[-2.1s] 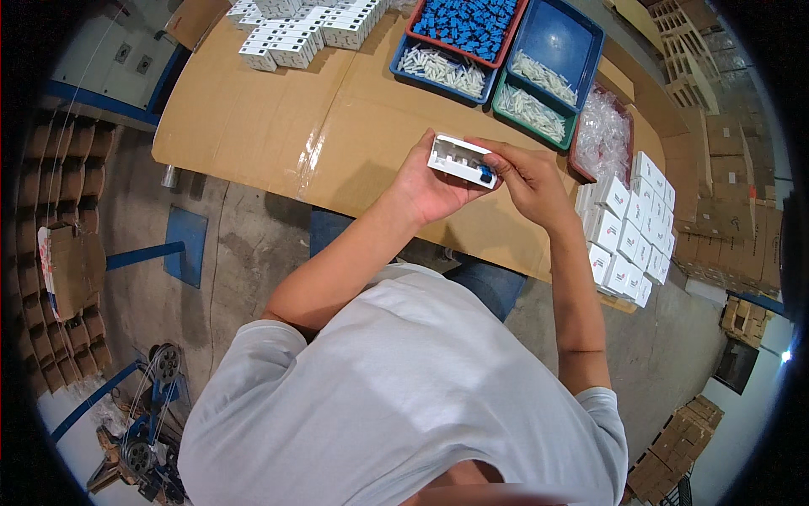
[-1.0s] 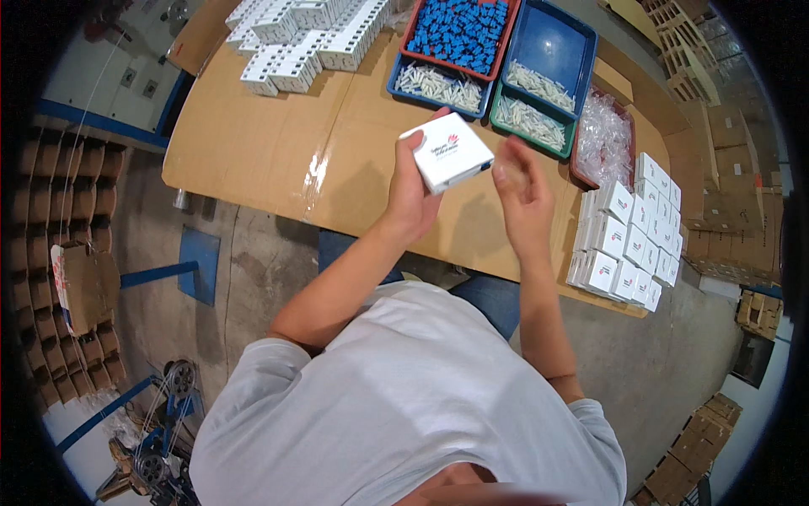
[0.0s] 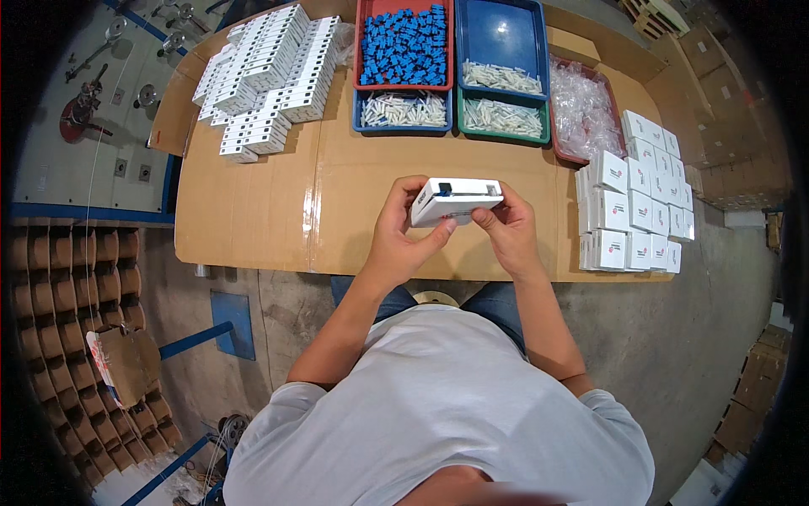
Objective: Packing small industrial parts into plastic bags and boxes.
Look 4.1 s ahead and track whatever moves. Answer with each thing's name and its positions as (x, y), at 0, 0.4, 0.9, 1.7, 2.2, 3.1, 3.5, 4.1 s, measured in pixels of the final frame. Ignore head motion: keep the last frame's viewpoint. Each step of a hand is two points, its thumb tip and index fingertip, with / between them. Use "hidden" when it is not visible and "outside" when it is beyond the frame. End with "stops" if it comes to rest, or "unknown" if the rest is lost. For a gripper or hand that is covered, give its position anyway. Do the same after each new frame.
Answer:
white plastic box with logo: (455, 200) (459, 209) (470, 204) (465, 219) stops
left hand: (456, 222)/(435, 187) (453, 227)/(448, 196) (457, 233)/(449, 185) (461, 234)/(464, 204) (455, 234)/(458, 203) (447, 231)/(440, 196) stops
right hand: (471, 211)/(472, 182) (471, 222)/(465, 191) (489, 219)/(482, 191) (472, 234)/(473, 207) (479, 224)/(486, 177) (472, 236)/(477, 201) (472, 238)/(477, 207) (470, 231)/(475, 204)

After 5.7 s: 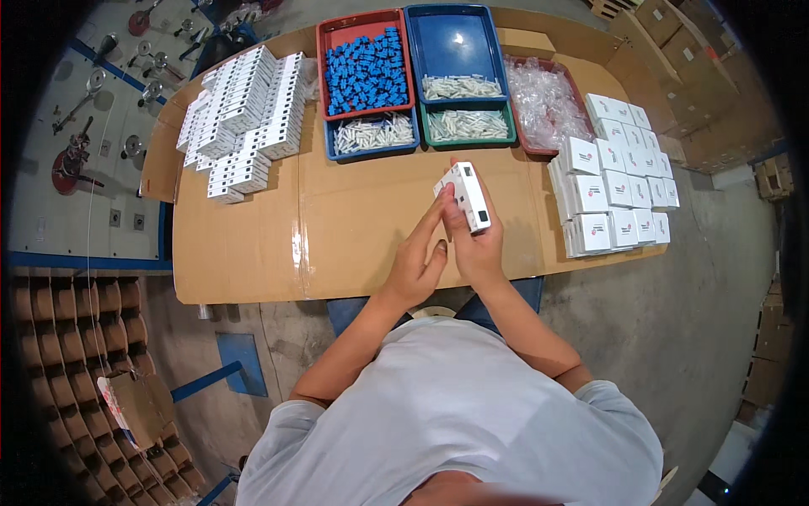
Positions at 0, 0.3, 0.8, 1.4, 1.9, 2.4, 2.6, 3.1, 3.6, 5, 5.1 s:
white plastic box with logo: (465, 197) (444, 213) (360, 194) (253, 135) (240, 124) (239, 127) (236, 129) stops
left hand: (446, 248)/(448, 201) (403, 237)/(409, 223) (315, 238)/(300, 230) (316, 243)/(302, 234) (319, 240)/(304, 231) (319, 240)/(304, 232) (318, 242)/(303, 233) (316, 241)/(302, 232) (319, 231)/(302, 224) (424, 281)/(431, 279) (424, 281)/(432, 280)
right hand: (440, 211)/(462, 168) (448, 220)/(445, 194) (378, 191)/(376, 177) (270, 132)/(270, 118) (257, 122)/(264, 112) (255, 126)/(263, 114) (254, 128)/(261, 115) (313, 181)/(315, 175) (451, 270)/(449, 260) (459, 259)/(457, 258) (459, 260)/(457, 259)

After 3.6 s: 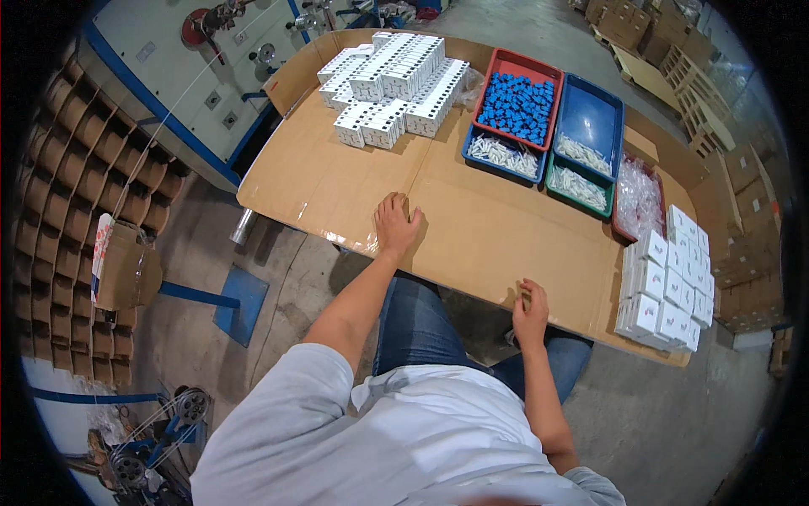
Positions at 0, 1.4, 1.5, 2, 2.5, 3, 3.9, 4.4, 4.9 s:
white plastic box with logo: (646, 312) (646, 312) (646, 312) (646, 312) (646, 312) (644, 309) (652, 340) (649, 353) (645, 355)
left hand: (415, 210)/(402, 196) (483, 301)/(488, 305) (482, 302)/(487, 306) (480, 303)/(487, 306) (475, 298)/(480, 303) (484, 315)/(486, 321) (482, 313)/(484, 319) (487, 321)/(487, 324) (483, 321)/(483, 324)
right hand: (520, 297)/(522, 286) (526, 293)/(525, 290) (526, 293)/(525, 291) (526, 294)/(525, 292) (532, 285)/(534, 285) (639, 317)/(627, 327) (643, 344)/(630, 337) (628, 349)/(631, 331) (620, 347)/(628, 325)

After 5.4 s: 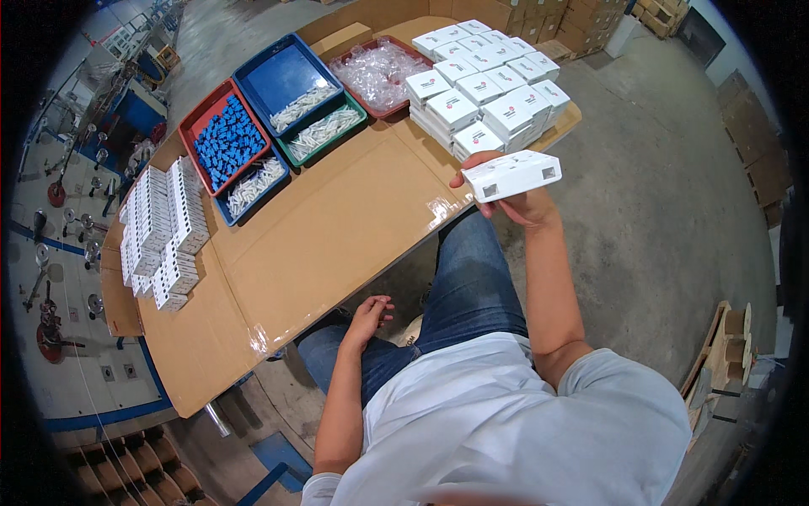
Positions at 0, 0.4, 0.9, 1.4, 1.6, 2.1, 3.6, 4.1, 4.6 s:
white plastic box with logo: (512, 175) (507, 171) (500, 175) (500, 175) (500, 176) (498, 175) (494, 180) (433, 174) (344, 235)
right hand: (499, 163)/(461, 165) (503, 157)/(458, 163) (492, 164)/(455, 166) (488, 170)/(455, 167) (491, 169)/(454, 167) (494, 169)/(452, 165) (483, 177)/(444, 170) (444, 199)/(417, 202) (389, 216)/(372, 248)

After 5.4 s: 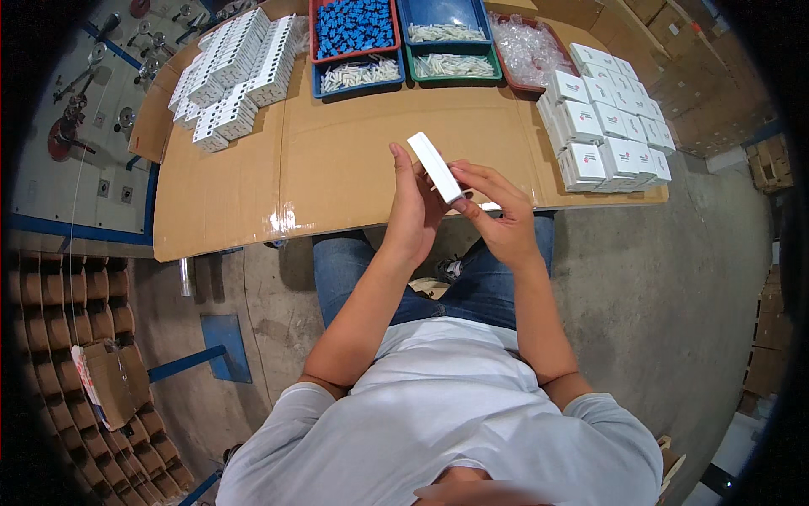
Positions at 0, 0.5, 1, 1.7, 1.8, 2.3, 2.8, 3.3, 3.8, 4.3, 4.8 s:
left hand: (398, 147)/(448, 157) (415, 154)/(445, 161) (417, 161)/(442, 162) (418, 165)/(426, 157) (420, 165)/(426, 157) (422, 168)/(430, 156) (427, 181)/(429, 161) (429, 184)/(429, 166) (440, 186)/(416, 141) (404, 163)/(424, 145) (433, 169)/(441, 153)
right hand: (455, 210)/(452, 175) (428, 205)/(430, 152) (424, 199)/(423, 148) (420, 205)/(417, 145) (420, 206)/(417, 146) (436, 207)/(421, 149) (452, 216)/(426, 163) (456, 213)/(427, 163) (473, 165)/(440, 139) (443, 200)/(445, 141) (427, 213)/(433, 151)

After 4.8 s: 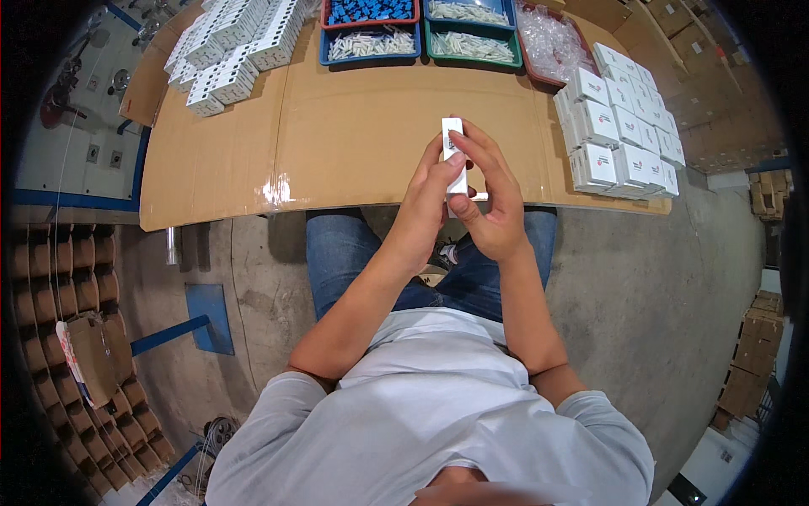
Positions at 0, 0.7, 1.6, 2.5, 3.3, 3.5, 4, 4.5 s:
white plastic box with logo: (455, 157) (453, 157) (452, 166) (463, 172) (442, 166) (442, 158) (441, 143) (436, 139)
left hand: (452, 156)/(459, 138) (449, 157)/(446, 130) (443, 166)/(459, 163) (460, 164)/(452, 142) (429, 144)/(454, 156) (432, 140)/(452, 151) (435, 113)/(460, 151) (428, 108)/(458, 141)
right hand: (444, 204)/(455, 136) (440, 205)/(453, 136) (459, 202)/(448, 152) (527, 173)/(460, 127) (429, 207)/(443, 136) (433, 194)/(444, 129) (439, 174)/(442, 107) (439, 166)/(437, 103)

